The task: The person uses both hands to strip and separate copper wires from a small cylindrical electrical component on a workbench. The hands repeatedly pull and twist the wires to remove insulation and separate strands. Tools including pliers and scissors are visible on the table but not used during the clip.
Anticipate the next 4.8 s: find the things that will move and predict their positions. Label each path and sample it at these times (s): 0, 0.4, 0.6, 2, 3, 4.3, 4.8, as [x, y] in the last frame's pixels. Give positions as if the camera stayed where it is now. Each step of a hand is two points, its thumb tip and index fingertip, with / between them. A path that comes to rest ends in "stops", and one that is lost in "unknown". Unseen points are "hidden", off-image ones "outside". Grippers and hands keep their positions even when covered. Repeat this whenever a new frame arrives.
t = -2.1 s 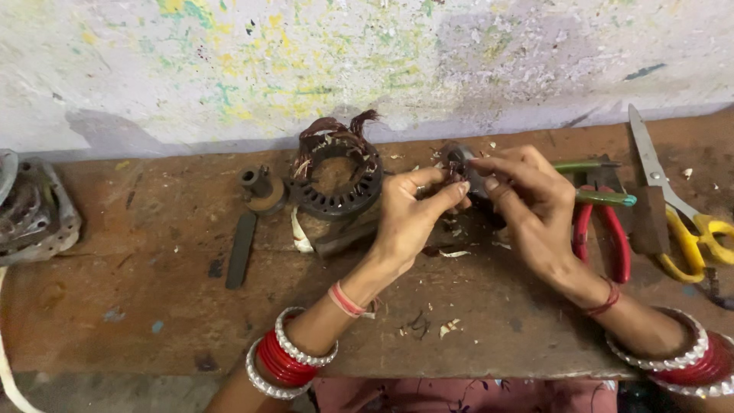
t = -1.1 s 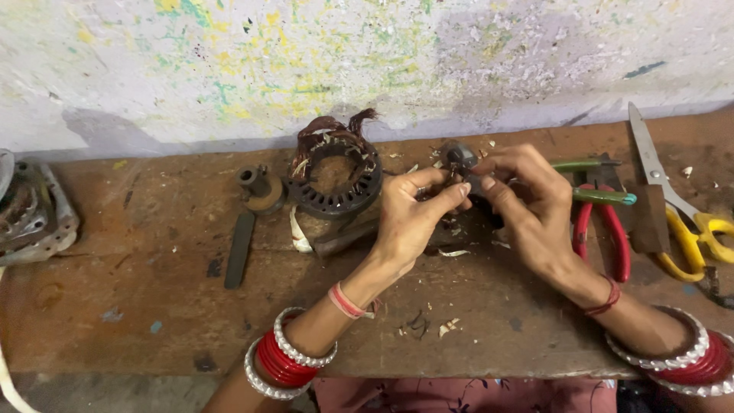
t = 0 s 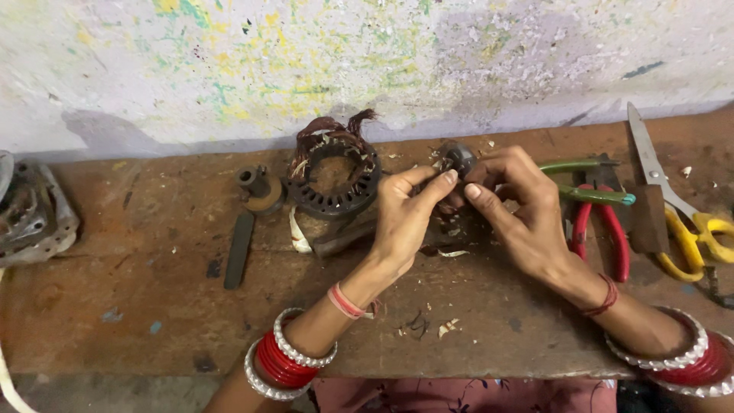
right hand: [472, 190]/[474, 177] [468, 195]/[473, 188] [466, 197]/[468, 190] [482, 177]/[487, 174] [455, 208]/[459, 197] [474, 186]/[477, 166] [471, 192]/[478, 178]

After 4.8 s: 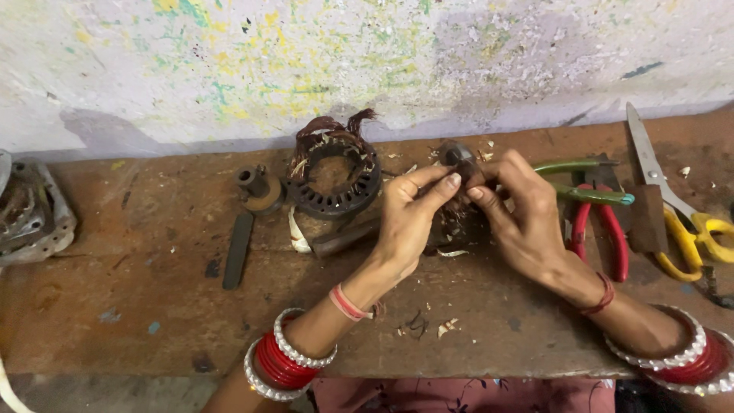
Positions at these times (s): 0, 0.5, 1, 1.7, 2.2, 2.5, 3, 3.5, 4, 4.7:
left hand: [456, 182]/[462, 169] [444, 177]/[450, 168] [444, 176]/[453, 171] [453, 183]/[459, 175] [457, 186]/[464, 174] [456, 186]/[464, 175] [453, 180]/[459, 174] [440, 173]/[447, 165] [446, 178]/[452, 170] [455, 185]/[460, 170]
right hand: [471, 192]/[478, 179] [473, 189]/[475, 176] [472, 189]/[468, 159] [477, 185]/[476, 162] [473, 183]/[481, 168] [474, 184]/[484, 172] [474, 193]/[481, 187] [477, 188]/[478, 160] [476, 191]/[465, 156] [472, 186]/[475, 172]

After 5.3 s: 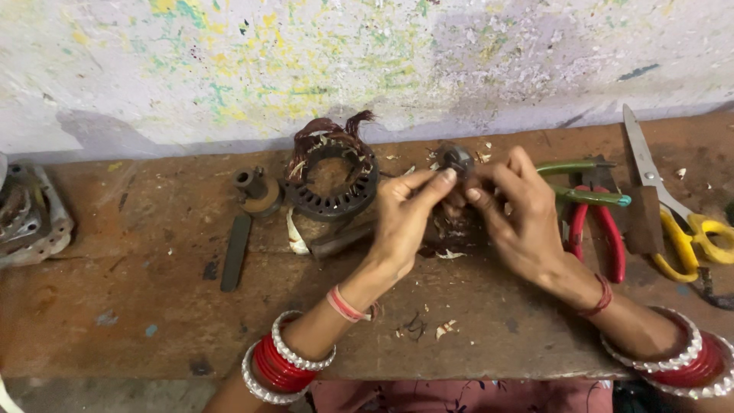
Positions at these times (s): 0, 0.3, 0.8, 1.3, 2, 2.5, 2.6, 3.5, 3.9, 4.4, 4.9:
left hand: [450, 180]/[459, 180] [442, 172]/[451, 170] [444, 177]/[451, 175] [447, 177]/[454, 172] [445, 175]/[454, 172] [443, 177]/[451, 174] [442, 175]/[450, 173] [447, 179]/[454, 175] [453, 184]/[459, 177] [443, 173]/[449, 169] [454, 185]/[461, 182]
right hand: [474, 191]/[474, 178] [466, 197]/[469, 183] [478, 183]/[467, 164] [468, 186]/[472, 170] [469, 198]/[471, 188] [473, 187]/[467, 162] [473, 187]/[466, 168] [466, 189]/[476, 168] [470, 191]/[473, 179] [473, 183]/[476, 169] [470, 186]/[472, 170]

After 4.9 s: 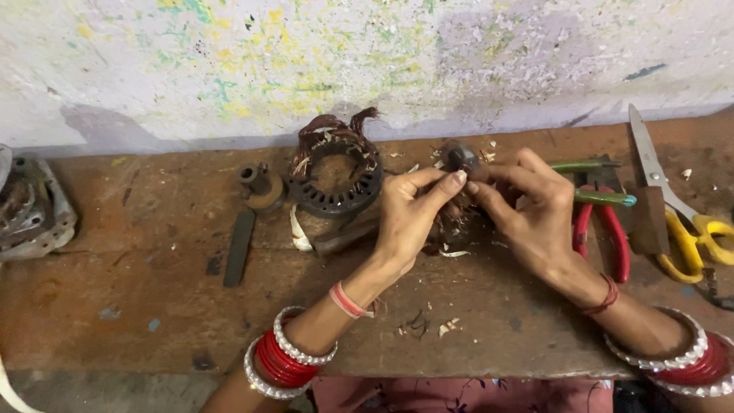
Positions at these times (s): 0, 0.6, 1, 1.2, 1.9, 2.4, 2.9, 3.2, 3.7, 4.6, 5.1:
left hand: [459, 181]/[467, 178] [464, 184]/[469, 175] [447, 171]/[452, 164] [456, 176]/[460, 169] [458, 182]/[464, 174] [452, 175]/[458, 170] [450, 176]/[455, 169] [452, 176]/[459, 172] stops
right hand: [475, 182]/[478, 166] [485, 181]/[494, 175] [507, 166]/[508, 162] [507, 169]/[543, 196] [507, 158]/[497, 180] [494, 179]/[476, 154] [489, 175]/[511, 188] [501, 172]/[517, 203] [501, 170]/[529, 197] [487, 180]/[475, 153] [488, 179]/[480, 151]

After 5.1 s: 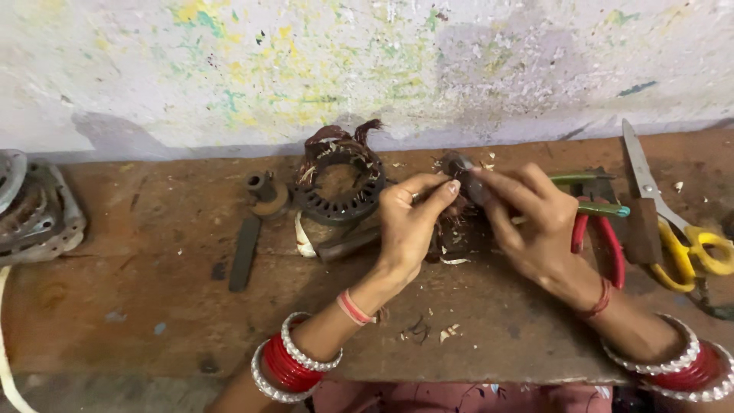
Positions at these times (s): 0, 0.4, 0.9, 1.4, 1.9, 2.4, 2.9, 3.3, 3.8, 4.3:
left hand: [454, 189]/[457, 180] [460, 194]/[460, 183] [467, 198]/[464, 186] [458, 185]/[461, 189] [451, 183]/[461, 188] [456, 191]/[462, 188] [456, 194]/[461, 189] [457, 193]/[460, 186] [464, 199]/[465, 189] [456, 191]/[457, 180]
right hand: [485, 189]/[478, 163] [485, 184]/[475, 169] [464, 206]/[473, 196] [463, 213]/[465, 202] [464, 214]/[472, 209] [469, 207]/[481, 176] [482, 188]/[485, 165] [480, 190]/[489, 184] [480, 188]/[482, 186] [468, 202]/[473, 192]

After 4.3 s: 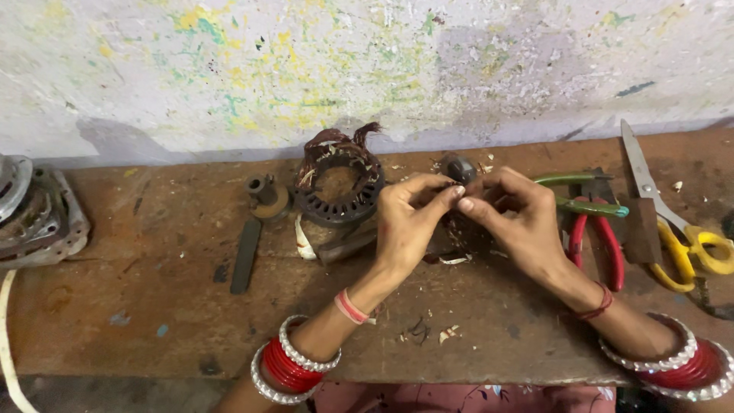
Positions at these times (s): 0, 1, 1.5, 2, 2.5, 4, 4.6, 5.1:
bundle of dark copper wire: [460, 206] [454, 210] [461, 196] [462, 191] [453, 202] [454, 190] [461, 194] [459, 205]
right hand: [467, 204]/[471, 194] [462, 217]/[468, 206] [481, 191]/[478, 182] [468, 196]/[467, 190] [492, 185]/[483, 189] [482, 195]/[474, 177] [472, 193]/[472, 187] [467, 201]/[471, 195]

